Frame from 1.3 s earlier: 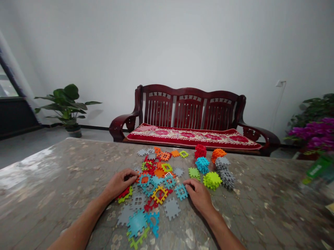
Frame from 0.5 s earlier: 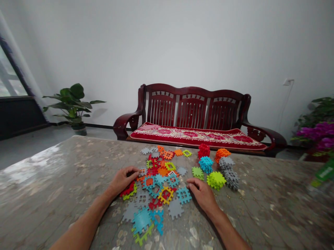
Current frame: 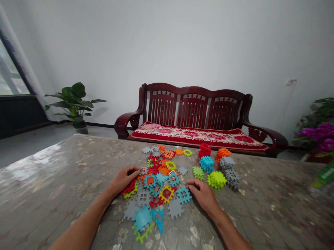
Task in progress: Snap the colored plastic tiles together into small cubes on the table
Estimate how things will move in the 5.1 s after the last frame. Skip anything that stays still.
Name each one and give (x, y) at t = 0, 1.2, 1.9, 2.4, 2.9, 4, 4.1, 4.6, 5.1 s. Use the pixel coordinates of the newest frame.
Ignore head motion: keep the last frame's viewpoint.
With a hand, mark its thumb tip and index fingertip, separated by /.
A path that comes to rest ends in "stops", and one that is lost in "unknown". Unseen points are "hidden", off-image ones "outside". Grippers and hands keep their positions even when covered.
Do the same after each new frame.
teal window tile: (184, 194) (184, 194) (186, 185) (186, 186) (190, 184) (198, 186) (198, 186) (194, 182) (189, 170)
solid green tile: (198, 172) (198, 172) (198, 172) (198, 172) (198, 172) (198, 172) (198, 172) (195, 170) (192, 161)
right hand: (189, 185)/(186, 184) (190, 202)/(184, 181) (192, 190)/(187, 176) (185, 193)/(184, 175) (190, 188)/(192, 171) (198, 188)/(201, 172) (198, 188)/(200, 173) (194, 185)/(194, 177) (190, 173)/(190, 169)

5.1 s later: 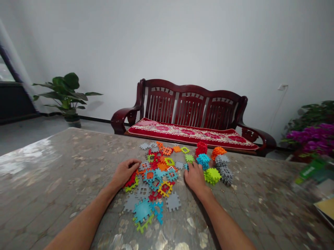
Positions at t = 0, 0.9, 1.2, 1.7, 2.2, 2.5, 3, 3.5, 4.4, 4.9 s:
teal frame tile: (172, 175) (172, 175) (172, 175) (171, 173) (171, 173) (182, 168) (192, 168) (190, 168) (193, 169) (193, 169)
right hand: (188, 170)/(187, 166) (182, 179)/(177, 168) (176, 183)/(173, 167) (173, 180)/(174, 167) (172, 179)/(172, 166) (184, 173)/(185, 161) (194, 171)/(194, 158) (188, 171)/(189, 162) (170, 181)/(166, 175) (160, 191)/(157, 185)

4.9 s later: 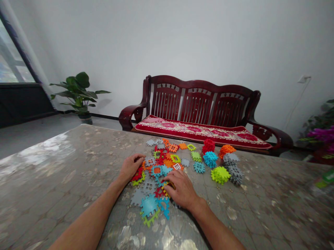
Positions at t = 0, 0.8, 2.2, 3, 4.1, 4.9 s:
teal frame tile: (160, 180) (169, 175) (179, 173) (187, 181) (198, 167) (197, 166)
yellow frame tile: (165, 188) (171, 188) (175, 182) stops
right hand: (166, 187)/(163, 181) (175, 181)/(172, 177) (185, 175)/(179, 172) (190, 185)/(182, 170) (201, 172)/(197, 158) (203, 171)/(197, 161)

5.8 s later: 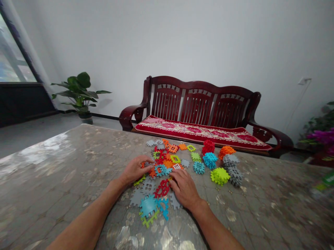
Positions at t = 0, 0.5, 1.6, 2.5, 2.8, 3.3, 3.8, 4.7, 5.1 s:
teal frame tile: (160, 170) (161, 168) (167, 164) (171, 171) (171, 169) (175, 167) (199, 164) stops
left hand: (153, 167)/(154, 165) (159, 172)/(162, 169) (163, 167)/(163, 159) (169, 173)/(166, 172) (170, 173)/(165, 172) (169, 169)/(166, 167) (137, 153)/(138, 150) (140, 159)/(142, 158) (147, 163)/(148, 161)
right hand: (171, 180)/(168, 176) (171, 180)/(167, 176) (174, 178)/(174, 165) (177, 173)/(176, 161) (173, 176)/(175, 162) (179, 172)/(179, 161) (201, 167)/(205, 156) (187, 172)/(183, 164) (182, 174)/(177, 172)

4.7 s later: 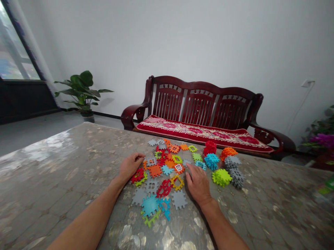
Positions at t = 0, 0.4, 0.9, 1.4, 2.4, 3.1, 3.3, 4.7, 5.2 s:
gray window tile: (151, 162) (153, 162) (151, 160) (140, 155) (143, 154) (143, 154) (143, 154) (141, 154) (149, 157)
left hand: (142, 158)/(144, 157) (148, 163)/(149, 161) (149, 165)/(149, 160) (139, 158)/(141, 151) (140, 165)/(141, 164) (145, 164)/(143, 163) (141, 166)/(141, 164) (138, 155)/(141, 152) (144, 156)/(146, 156)
right hand: (189, 173)/(185, 165) (183, 174)/(179, 172) (183, 175)/(178, 174) stops

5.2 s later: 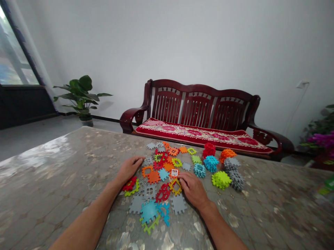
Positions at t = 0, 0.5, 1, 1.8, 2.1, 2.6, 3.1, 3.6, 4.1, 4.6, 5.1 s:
solid orange tile: (169, 167) (169, 167) (169, 167) (169, 167) (169, 167) (169, 167) (169, 167) (168, 164) (167, 163) (163, 169) (161, 170)
right hand: (181, 179)/(176, 178) (182, 178)/(177, 178) (186, 178)/(179, 174) (178, 175)/(175, 168) (177, 175)/(174, 170) (177, 176)/(175, 176) (173, 174)/(171, 171) (166, 171)/(170, 167) (167, 169)/(168, 168) (167, 168)/(167, 168) (162, 173)/(162, 170)

